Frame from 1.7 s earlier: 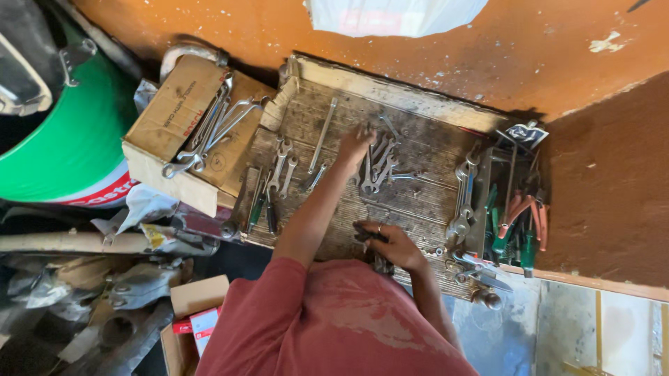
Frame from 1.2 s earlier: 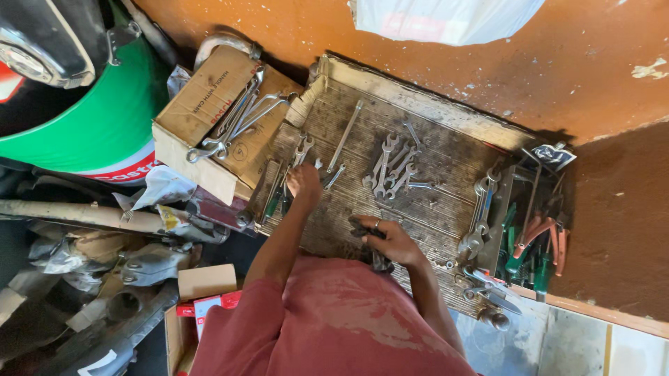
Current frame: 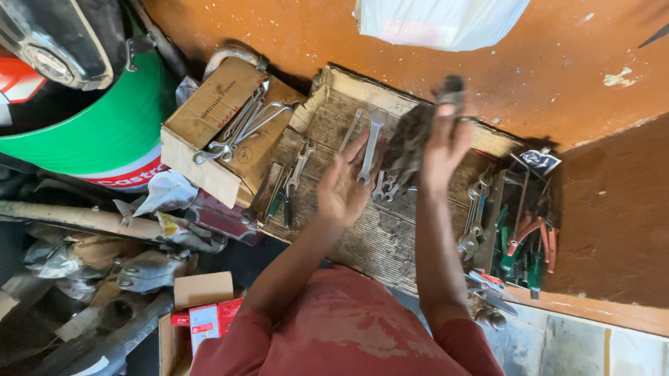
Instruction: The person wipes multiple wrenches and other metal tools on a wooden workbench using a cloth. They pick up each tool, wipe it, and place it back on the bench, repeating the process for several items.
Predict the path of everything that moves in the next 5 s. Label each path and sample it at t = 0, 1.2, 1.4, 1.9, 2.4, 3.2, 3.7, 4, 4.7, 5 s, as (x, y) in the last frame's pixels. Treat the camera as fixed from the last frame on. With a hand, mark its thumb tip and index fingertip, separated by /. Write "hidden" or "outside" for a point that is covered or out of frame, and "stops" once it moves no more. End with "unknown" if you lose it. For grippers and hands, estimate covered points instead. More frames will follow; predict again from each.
dirty leopard-print cloth: (412, 138) (388, 172) (392, 167) (460, 129) (382, 237) (377, 234) (372, 224) (376, 159) (450, 161) (405, 143)
short open-ended steel wrench: (370, 148) (396, 139) (398, 142) (410, 173) (392, 161) (379, 164) (379, 164) hidden hidden hidden
medium open-ended steel wrench: (299, 167) (299, 167) (299, 167) (299, 167) (299, 167) (301, 165) (327, 159) (380, 134) (413, 185) (388, 173)
left hand: (335, 156)/(369, 132) (388, 160)/(403, 146) (400, 175)/(406, 151) (401, 199)/(409, 169) (382, 136)/(399, 143) (299, 177)/(293, 169) (333, 161)/(328, 159) (370, 149)/(384, 134) (391, 199)/(411, 180) (352, 158)/(398, 151)
right hand: (445, 104)/(462, 81) (398, 140)/(403, 117) (406, 138)/(405, 116) (496, 100)/(483, 107) (386, 197)/(385, 188) (382, 204)/(381, 196) (383, 187)/(383, 180) (383, 158)/(396, 137) (488, 121)/(491, 114) (395, 145)/(429, 125)

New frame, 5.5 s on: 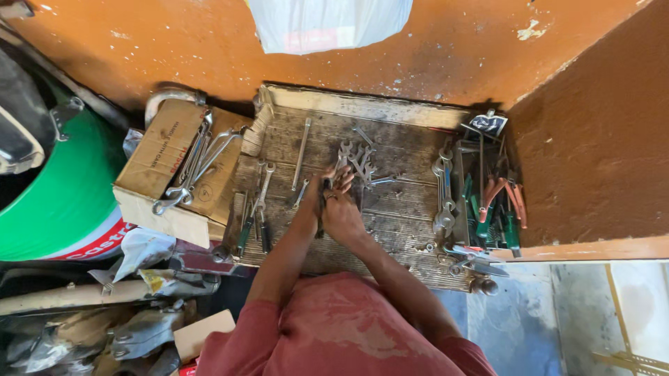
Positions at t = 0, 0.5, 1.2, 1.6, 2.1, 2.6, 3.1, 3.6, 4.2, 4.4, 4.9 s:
dirty leopard-print cloth: (325, 198) (373, 196) (384, 188) (362, 175) (327, 172) (348, 157) (348, 159) (347, 237) (377, 201) (328, 197) (382, 134)
large open-ended steel wrench: (262, 189) (264, 186) (273, 188) (293, 162) hidden hidden hidden (295, 164) (302, 167) (319, 165) (376, 192)
left hand: (338, 163)/(353, 161) (276, 187)/(268, 177) (277, 193)/(270, 182) (305, 171)/(307, 159) (346, 192)/(345, 165) (365, 215)/(356, 182) (267, 186)/(323, 160) (299, 164)/(299, 140) (308, 169)/(307, 145) (282, 169)/(324, 141) (378, 220)/(379, 177)
right hand: (326, 208)/(327, 189) (418, 175)/(404, 155) (419, 166)/(383, 162) (393, 164)/(367, 147) (338, 149)/(354, 110) (360, 125)/(357, 113) (326, 181)/(310, 154) (379, 235)/(342, 218) (421, 192)/(391, 169) (330, 202)/(343, 163) (407, 118)/(416, 92)

